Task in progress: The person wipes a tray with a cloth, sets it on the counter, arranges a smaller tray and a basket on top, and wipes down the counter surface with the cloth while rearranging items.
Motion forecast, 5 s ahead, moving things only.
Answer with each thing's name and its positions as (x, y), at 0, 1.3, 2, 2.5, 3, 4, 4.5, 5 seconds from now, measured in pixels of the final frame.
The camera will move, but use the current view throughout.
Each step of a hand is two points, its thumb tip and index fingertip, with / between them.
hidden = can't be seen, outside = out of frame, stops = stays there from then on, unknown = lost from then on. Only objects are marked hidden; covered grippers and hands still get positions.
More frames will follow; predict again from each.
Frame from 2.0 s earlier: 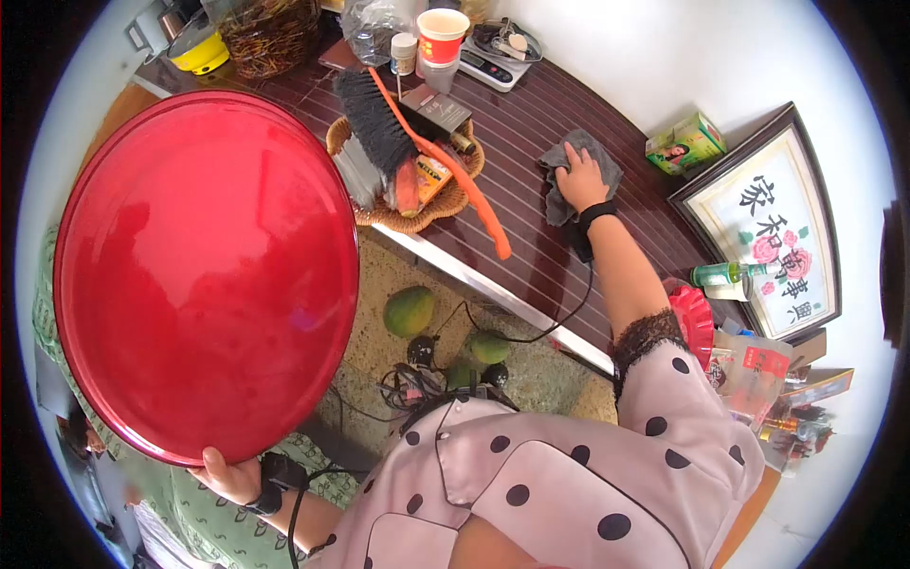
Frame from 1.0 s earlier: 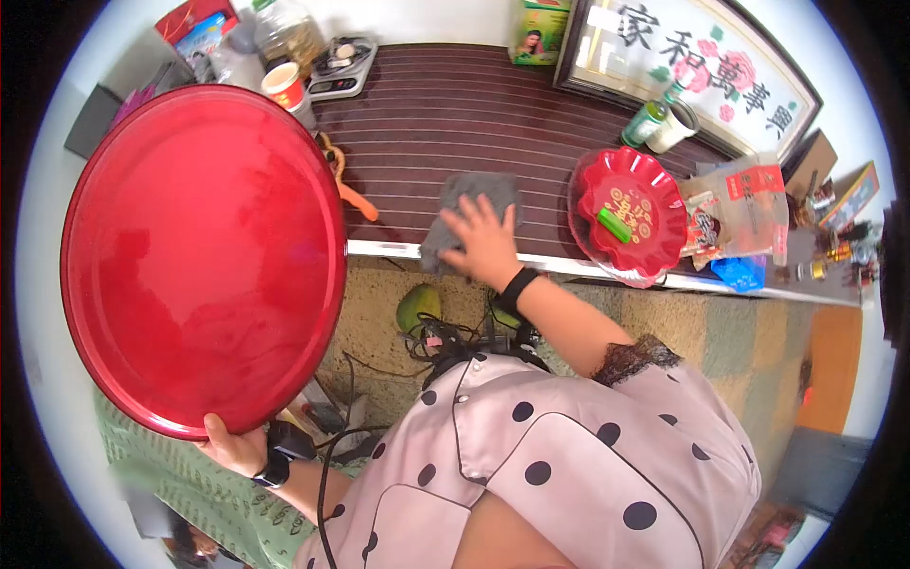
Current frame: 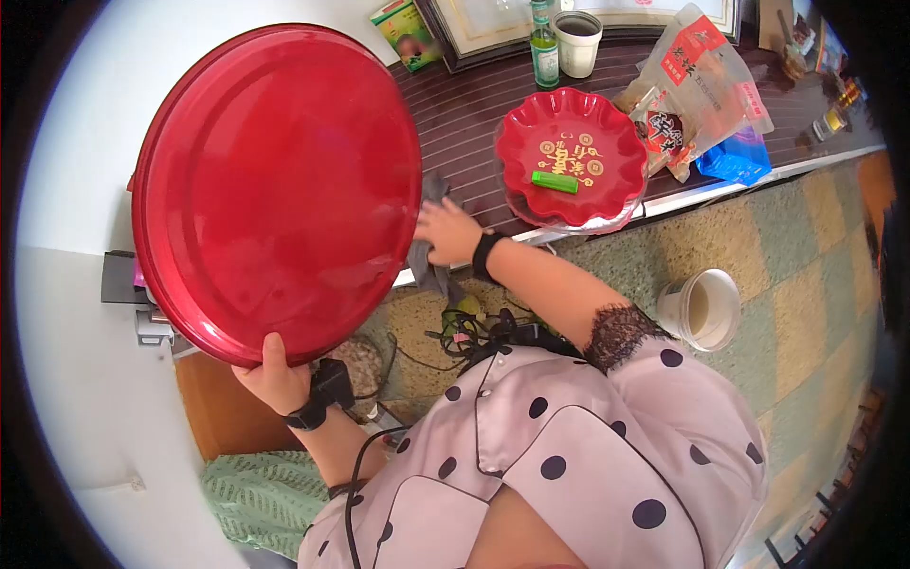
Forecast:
large round red tray: (277, 195) (254, 334) (251, 324) (249, 317) (300, 252) (373, 229) (350, 239) (369, 227)
gray cloth: (431, 235) (454, 100) (408, 149) (473, 105) (493, 89) stops
left hand: (269, 334)/(237, 312) (287, 449)/(261, 442) (286, 445)/(255, 432) (302, 421)/(272, 414) (381, 299)/(384, 266) (428, 284)/(435, 254) (445, 268)/(435, 234) (404, 266)/(395, 248)
right hand: (433, 252)/(407, 234) (462, 90)/(468, 84) (408, 167)/(396, 150) (461, 80)/(472, 67) (605, 204)/(595, 230) (615, 194)/(611, 200) (659, 194)/(649, 210) (620, 201)/(624, 191)

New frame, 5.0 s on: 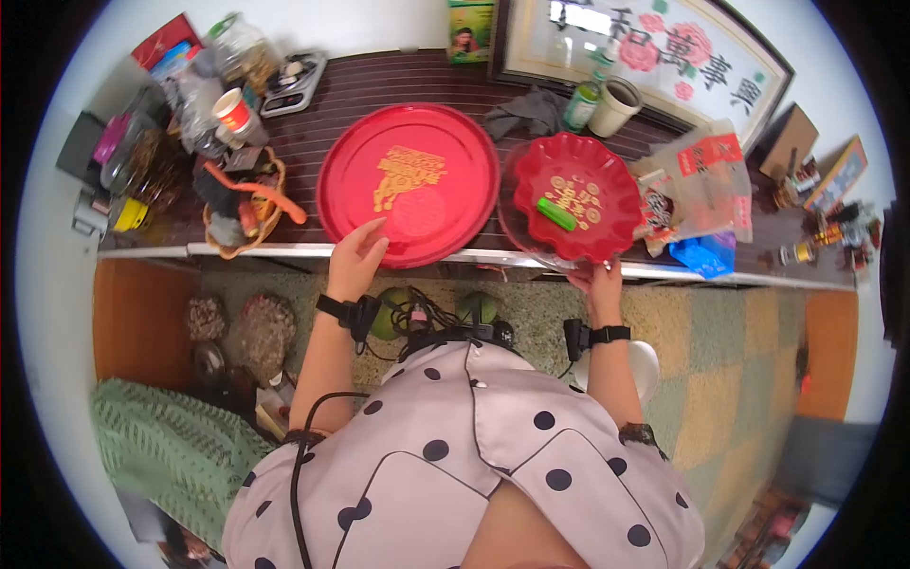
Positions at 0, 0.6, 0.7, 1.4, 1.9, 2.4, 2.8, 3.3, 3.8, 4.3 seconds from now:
large round red tray: (408, 185) (342, 215) stops
red scalloped dish with clear plate: (573, 198) (583, 194) (588, 200) (442, 158) (408, 167) stops
green lighter: (556, 213) (562, 217) (572, 221) (431, 183) (395, 190) (393, 190) (391, 186) (450, 244) stops
left hand: (386, 242)/(383, 220) (344, 263)/(330, 238) (347, 264)/(335, 238) (374, 265)/(367, 238) (341, 248)/(321, 222) (374, 247)/(345, 208) (373, 248)/(347, 208) (371, 247)/(346, 209) (341, 248)/(323, 219) (241, 238)/(250, 239)
right hand: (598, 254)/(601, 247) (624, 254)/(627, 243) (626, 258)/(625, 249) (507, 198)/(505, 183) (455, 188)/(455, 184) (458, 162)/(465, 146) (408, 180)/(410, 180) (464, 250)/(455, 234) (470, 242)/(455, 226) (466, 265)/(463, 236)

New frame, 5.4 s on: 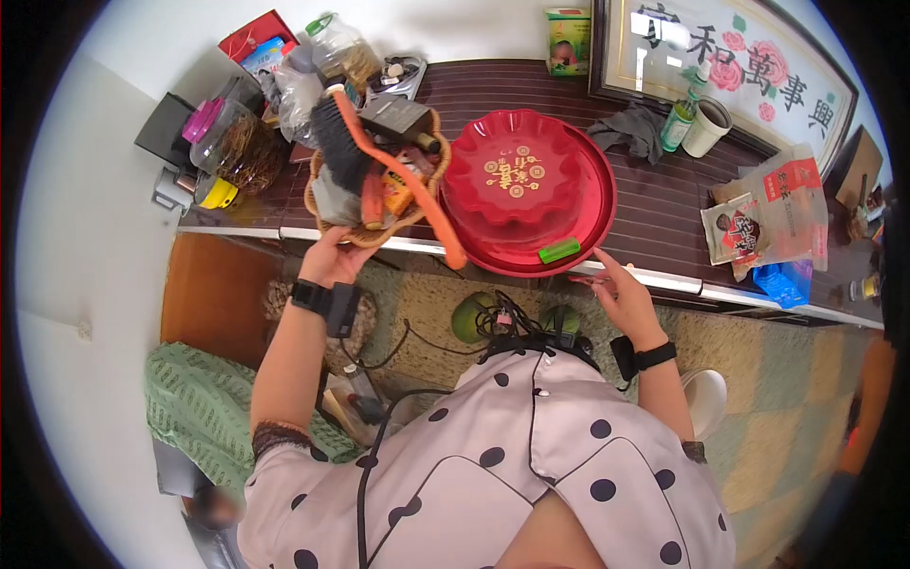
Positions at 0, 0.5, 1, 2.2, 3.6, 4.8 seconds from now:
large round red tray: (529, 206) (529, 206) (529, 206) (529, 206) (526, 219) (487, 125)
red scalloped dish with clear plate: (513, 171) (513, 171) (513, 171) (513, 171) (513, 171) (479, 127)
green lighter: (559, 250) (559, 250) (559, 250) (559, 250) (559, 250) (522, 135)
wicker basket of small items: (377, 174) (510, 162) (513, 165) (514, 170) (514, 170) (468, 85)
orange brush with black bristles: (384, 162) (532, 144) (540, 142) (531, 135) (531, 135) (490, 55)
left hand: (348, 225)/(361, 217) (480, 197)/(492, 195) (488, 194)/(498, 195) (456, 241)/(458, 230) (455, 241)/(456, 231) (436, 135)/(437, 144)
right hand: (598, 289)/(599, 251) (644, 315)/(655, 281) (640, 313)/(648, 280) (602, 244)/(632, 200) (617, 247)/(626, 235) (547, 128)/(550, 111)

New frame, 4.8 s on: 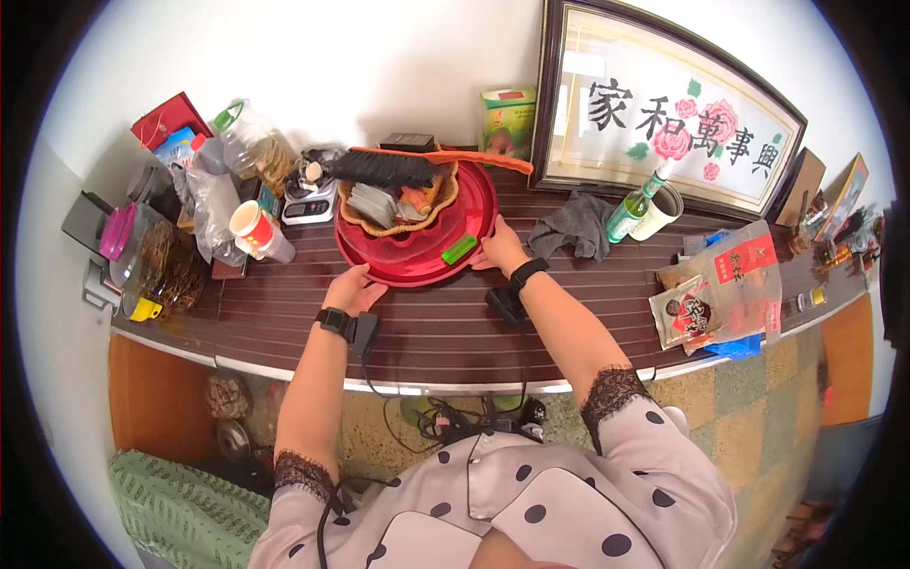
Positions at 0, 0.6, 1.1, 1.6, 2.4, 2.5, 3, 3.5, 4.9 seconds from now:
left hand: (367, 263)/(367, 266) (372, 262)/(374, 265) (384, 267)/(385, 266) (391, 318)/(395, 305) (459, 375)/(465, 364) (450, 377)/(457, 366) (407, 363)/(422, 355) (398, 359)/(425, 357) (434, 254)/(448, 264)
right hand: (487, 240)/(488, 217) (489, 230)/(497, 207) (497, 225)/(506, 202) (609, 355)/(604, 337) (711, 338)/(723, 328) (711, 336)/(722, 326) (715, 344)/(722, 334) (720, 338)/(741, 341) (711, 323)/(719, 320)

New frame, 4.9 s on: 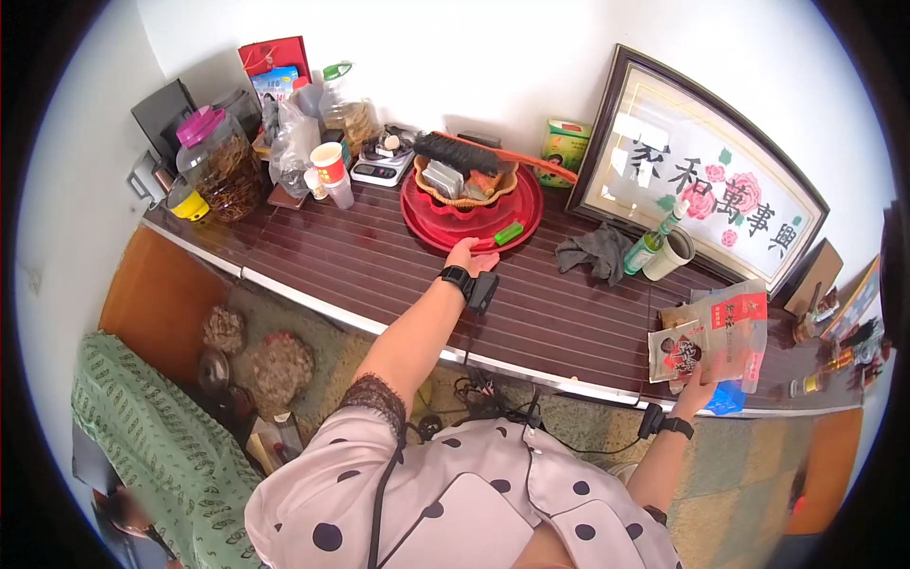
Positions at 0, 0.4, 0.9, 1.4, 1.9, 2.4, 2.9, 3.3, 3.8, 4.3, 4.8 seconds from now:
large round red tray: (472, 211) (473, 212) (449, 218) stops
orange brush with black bristles: (488, 154) (488, 156) (459, 152) stops
clear and red snack bags: (714, 337) (712, 342) (705, 318) (571, 290) (503, 301) (554, 172) (552, 175) (551, 172) (545, 182) (558, 184) (552, 197)
left hand: (475, 236)/(483, 251) (475, 238)/(489, 247) (491, 299)/(493, 287) (545, 335)/(534, 288) (475, 326)/(475, 315) (538, 195)/(537, 188) (539, 192)/(533, 185) (535, 185)/(529, 184) (536, 202)/(519, 187) (541, 223)/(534, 208) (522, 244)/(501, 229)
right hand: (700, 363)/(708, 365) (698, 364)/(714, 356) (702, 356)/(709, 345) (615, 339)/(612, 319) (563, 350)/(568, 326) (620, 364)/(627, 358) (616, 366)/(622, 362) stops

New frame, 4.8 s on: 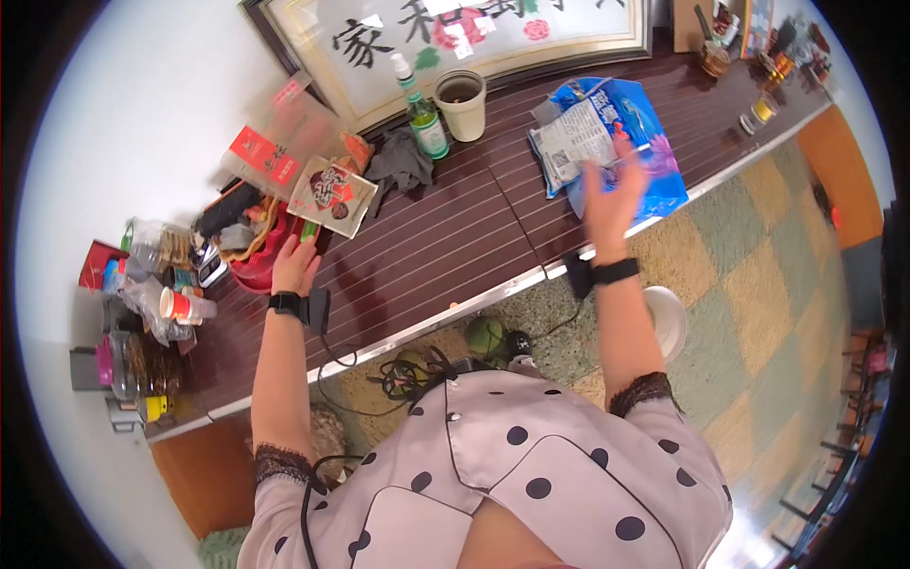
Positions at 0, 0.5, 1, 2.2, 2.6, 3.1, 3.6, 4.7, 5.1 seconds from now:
blue and white packet: (580, 138) (579, 133) (390, 168) (268, 224) (259, 238) (256, 226) (247, 189) (271, 190) (263, 179)
left hand: (306, 239)/(294, 235) (304, 353)/(306, 343) (290, 358)/(292, 348) unknown
right hand: (589, 165)/(617, 146) (617, 126)/(630, 112) (423, 113)/(416, 90) (249, 192)/(243, 186) (230, 197)/(227, 201) (217, 189)/(216, 191) (201, 156)/(202, 154) (233, 166)/(240, 168) (217, 158)/(223, 152)

